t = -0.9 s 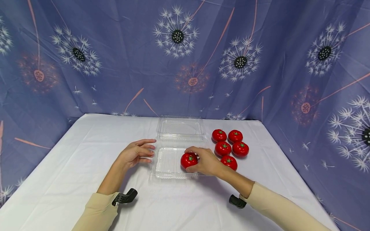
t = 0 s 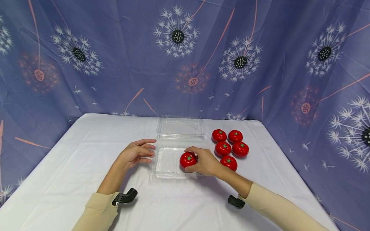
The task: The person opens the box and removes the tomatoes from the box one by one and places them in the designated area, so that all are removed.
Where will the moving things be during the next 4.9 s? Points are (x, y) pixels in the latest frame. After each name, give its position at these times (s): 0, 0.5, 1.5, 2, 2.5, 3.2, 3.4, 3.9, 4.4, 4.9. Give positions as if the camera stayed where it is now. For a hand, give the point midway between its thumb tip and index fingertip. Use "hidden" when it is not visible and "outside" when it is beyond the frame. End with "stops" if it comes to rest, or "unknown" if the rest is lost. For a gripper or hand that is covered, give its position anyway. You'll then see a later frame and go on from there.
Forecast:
red tomato: (188, 161) (188, 161) (189, 156) (201, 148) (217, 144) (241, 148) (245, 151) (247, 160) (245, 162) (245, 163)
right hand: (185, 162) (184, 163) (185, 157) (197, 148) (215, 143) (239, 148) (243, 151) (245, 162) (245, 165) (245, 166)

